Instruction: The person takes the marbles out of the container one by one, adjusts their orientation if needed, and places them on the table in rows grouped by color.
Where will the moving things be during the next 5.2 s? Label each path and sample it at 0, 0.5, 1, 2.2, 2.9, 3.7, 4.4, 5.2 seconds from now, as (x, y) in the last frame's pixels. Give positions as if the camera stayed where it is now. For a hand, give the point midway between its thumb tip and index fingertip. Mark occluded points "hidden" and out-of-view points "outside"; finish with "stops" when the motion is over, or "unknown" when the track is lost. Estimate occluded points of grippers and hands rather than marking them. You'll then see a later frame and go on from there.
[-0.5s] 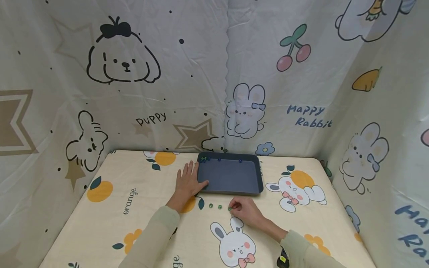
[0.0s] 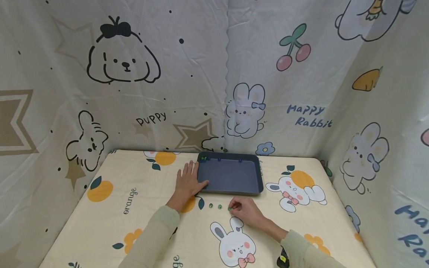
green glass marble: (206, 159) (206, 159) (206, 159) (206, 159) (205, 156) (209, 161) (221, 162) (236, 182)
right hand: (229, 208) (229, 207) (226, 188) (205, 156) (205, 158) (208, 162) (221, 163) (235, 181)

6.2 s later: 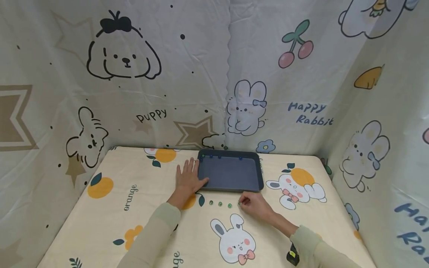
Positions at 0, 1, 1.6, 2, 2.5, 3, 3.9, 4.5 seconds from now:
right hand: (239, 202) (239, 205) (239, 206) (239, 206) (239, 206) (237, 205) (221, 178) (208, 160)

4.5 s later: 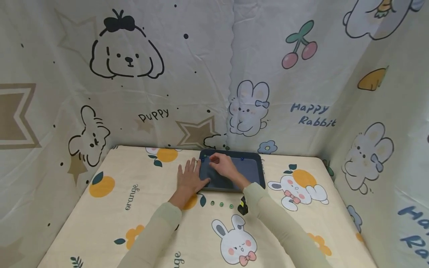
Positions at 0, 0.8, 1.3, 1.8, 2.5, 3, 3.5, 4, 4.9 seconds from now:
green glass marble: (205, 156) (205, 156) (205, 155) (205, 155) (205, 156) (204, 157) (211, 157) (221, 158) (242, 182)
right hand: (210, 161) (205, 157) (204, 156) (204, 156) (203, 158) (202, 159) (210, 157) (221, 158) (241, 181)

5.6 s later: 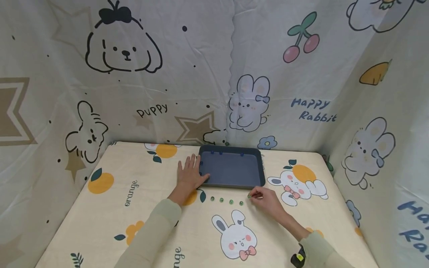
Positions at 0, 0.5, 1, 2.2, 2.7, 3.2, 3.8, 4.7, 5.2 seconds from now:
right hand: (248, 196) (249, 201) (249, 202) (248, 203) (248, 202) (248, 201) (246, 175) (237, 154) (241, 155)

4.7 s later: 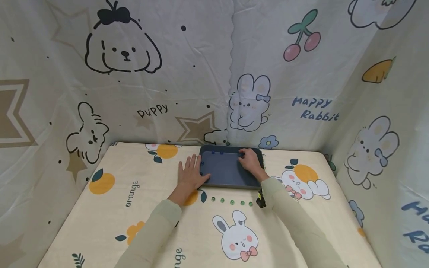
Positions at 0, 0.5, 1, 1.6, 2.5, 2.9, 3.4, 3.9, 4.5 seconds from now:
blue glass marble: (242, 154) (243, 155) (240, 158) (226, 178) (209, 211) stops
right hand: (238, 154) (242, 155) (238, 157) (224, 177) (210, 211) (210, 212) (210, 212) (210, 212) (212, 207)

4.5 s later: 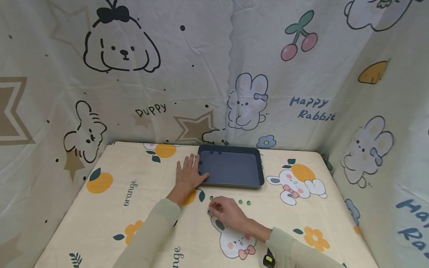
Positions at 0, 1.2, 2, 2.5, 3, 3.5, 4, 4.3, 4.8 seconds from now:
blue glass marble: (220, 152) (220, 152) (219, 153) (221, 156) (221, 159) (222, 172) (220, 197) (218, 207) (218, 212)
right hand: (209, 206) (220, 154) (218, 153) (220, 158) (220, 160) (220, 172) (219, 195) (217, 204) (216, 210)

